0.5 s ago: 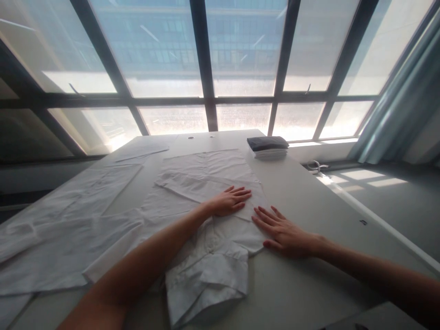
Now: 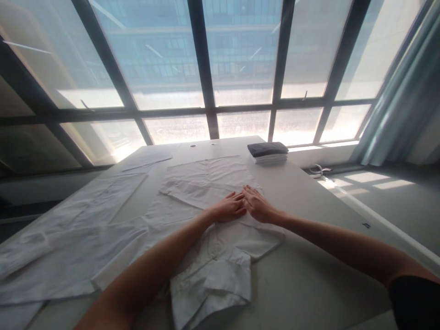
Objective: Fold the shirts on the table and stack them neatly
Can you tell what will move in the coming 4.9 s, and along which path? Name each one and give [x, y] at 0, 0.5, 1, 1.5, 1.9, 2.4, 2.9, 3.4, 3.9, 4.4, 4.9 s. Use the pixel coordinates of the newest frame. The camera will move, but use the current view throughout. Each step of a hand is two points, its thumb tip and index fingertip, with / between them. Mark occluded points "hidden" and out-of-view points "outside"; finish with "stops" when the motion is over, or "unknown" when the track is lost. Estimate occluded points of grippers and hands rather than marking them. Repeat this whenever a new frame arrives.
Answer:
left hand: [246, 211]/[253, 199] [227, 194]/[225, 184] [214, 186]/[214, 178] [238, 201]/[242, 190] stops
right hand: [242, 200]/[240, 190] [239, 199]/[245, 188] [240, 200]/[244, 189] [237, 202]/[238, 191] [259, 187]/[259, 181] [248, 192]/[246, 185] [261, 183]/[261, 178] [241, 198]/[242, 188] [244, 196]/[245, 187] stops

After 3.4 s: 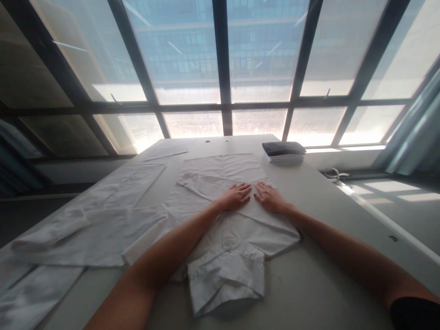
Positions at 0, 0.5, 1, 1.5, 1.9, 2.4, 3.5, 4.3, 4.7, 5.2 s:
left hand: [251, 197]/[254, 188] [251, 197]/[253, 188] [236, 189]/[239, 183] [232, 188]/[234, 181] [249, 198]/[250, 186] [248, 198]/[255, 191] unknown
right hand: [254, 195]/[255, 185] [257, 193]/[259, 185] [258, 193]/[259, 186] [258, 193]/[259, 186] [258, 193]/[258, 185] [249, 201]/[245, 187] [254, 196]/[253, 186] [253, 205]/[244, 196] [258, 226]/[244, 212] [260, 232]/[248, 212]

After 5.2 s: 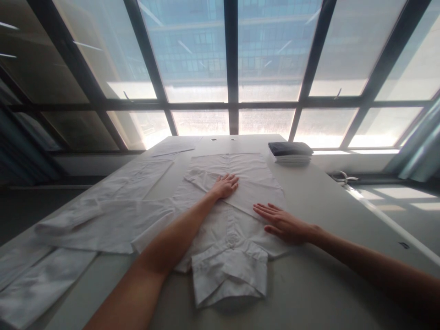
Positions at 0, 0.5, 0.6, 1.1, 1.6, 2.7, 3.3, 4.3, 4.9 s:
white long-sleeved shirt: [230, 203] [230, 203] [230, 203] [230, 203] [230, 203] [230, 203] [223, 206] [199, 212] [221, 207]
left hand: [237, 184]/[239, 178] [237, 185]/[239, 178] [238, 185]/[239, 179] [240, 190]/[243, 181] [208, 172]/[204, 167] [203, 173]/[200, 169] [186, 185]/[187, 177] [134, 171]/[135, 174] [200, 189]/[205, 180]
right hand: [263, 230]/[252, 210] [265, 189]/[265, 180] [259, 188]/[260, 178] [245, 194]/[243, 184] [245, 195]/[243, 185] [245, 195]/[243, 185] [246, 197]/[244, 188] [213, 194]/[210, 190] [218, 195]/[216, 193]

